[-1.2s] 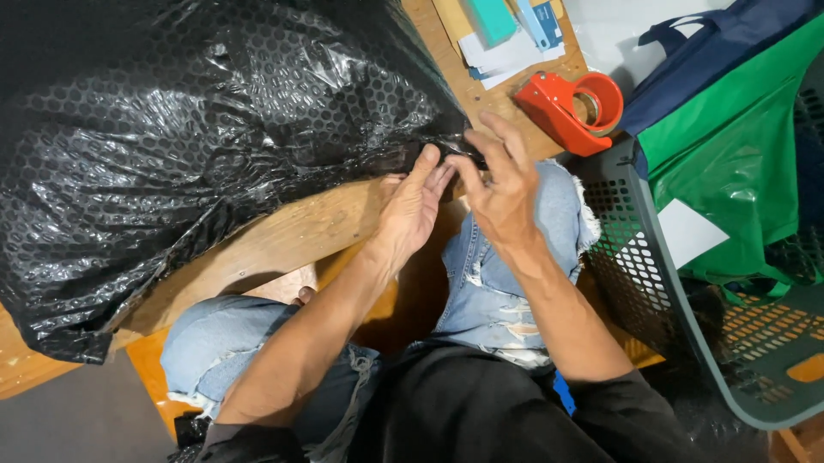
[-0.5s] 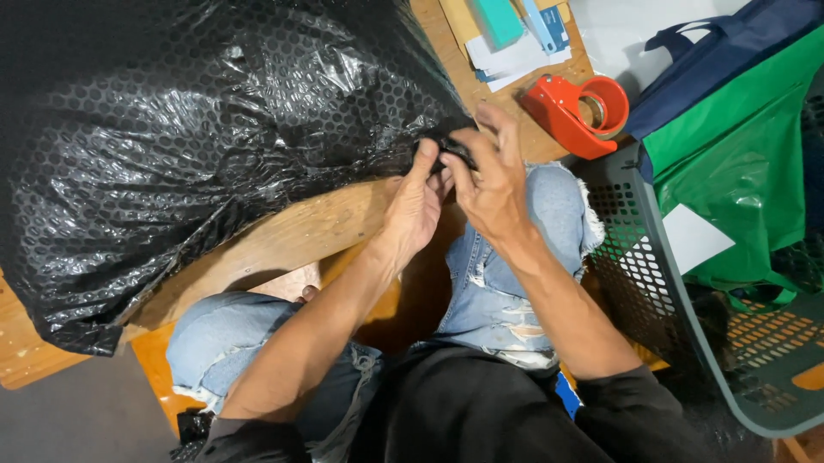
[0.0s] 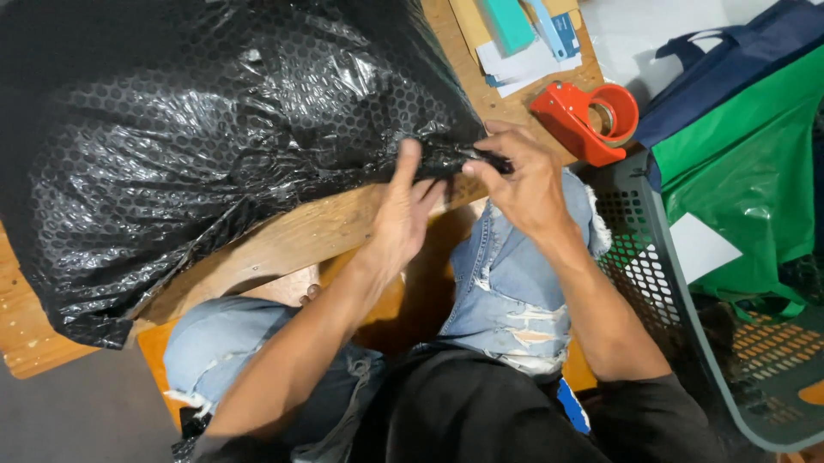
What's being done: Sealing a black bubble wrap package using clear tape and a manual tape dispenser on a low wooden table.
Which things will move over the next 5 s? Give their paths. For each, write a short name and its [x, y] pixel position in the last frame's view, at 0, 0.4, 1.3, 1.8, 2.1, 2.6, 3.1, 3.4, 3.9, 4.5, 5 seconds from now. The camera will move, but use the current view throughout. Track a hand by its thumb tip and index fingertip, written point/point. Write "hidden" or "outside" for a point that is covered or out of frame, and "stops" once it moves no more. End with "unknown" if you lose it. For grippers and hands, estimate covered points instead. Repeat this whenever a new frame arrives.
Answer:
black bubble wrap package: [232, 118] [240, 107] [332, 79] [335, 82] [335, 80] [340, 88] [338, 90] [327, 96] [331, 89] [327, 90] [319, 95]
left hand: [413, 141]/[410, 164] [2, 203]/outside [183, 228]/[105, 182] [187, 238]/[163, 214] [200, 268]/[171, 232] [216, 255]/[185, 230] [225, 225]/[174, 231] [212, 230]/[185, 245] [212, 233]/[193, 242] [223, 239]/[173, 232] [221, 239]/[155, 228]
right hand: [462, 169]/[477, 143] [451, 59]/[455, 53] [331, 170]/[325, 148] [248, 241]/[256, 245] [258, 246]/[260, 251] [252, 256]/[264, 259] [246, 263]/[260, 269] [209, 256]/[216, 257] [203, 222]/[209, 187] [212, 232]/[209, 181] [225, 224]/[222, 215]

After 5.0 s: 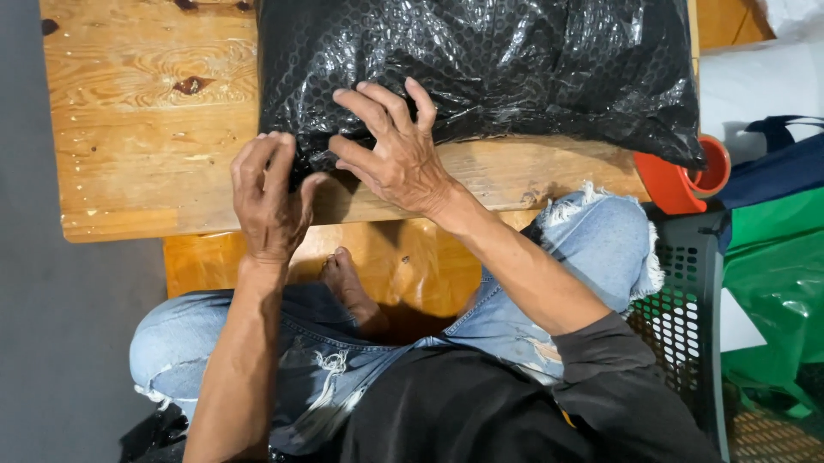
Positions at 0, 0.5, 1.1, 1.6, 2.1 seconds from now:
left hand: [327, 170]/[287, 138] [318, 179]/[268, 174] [280, 187]/[254, 166] [299, 152]/[291, 152] [339, 172]/[323, 144]
right hand: [335, 157]/[337, 148] [334, 153]/[341, 150] [334, 155]/[338, 156] [331, 160]/[344, 155] [343, 152]/[344, 133]

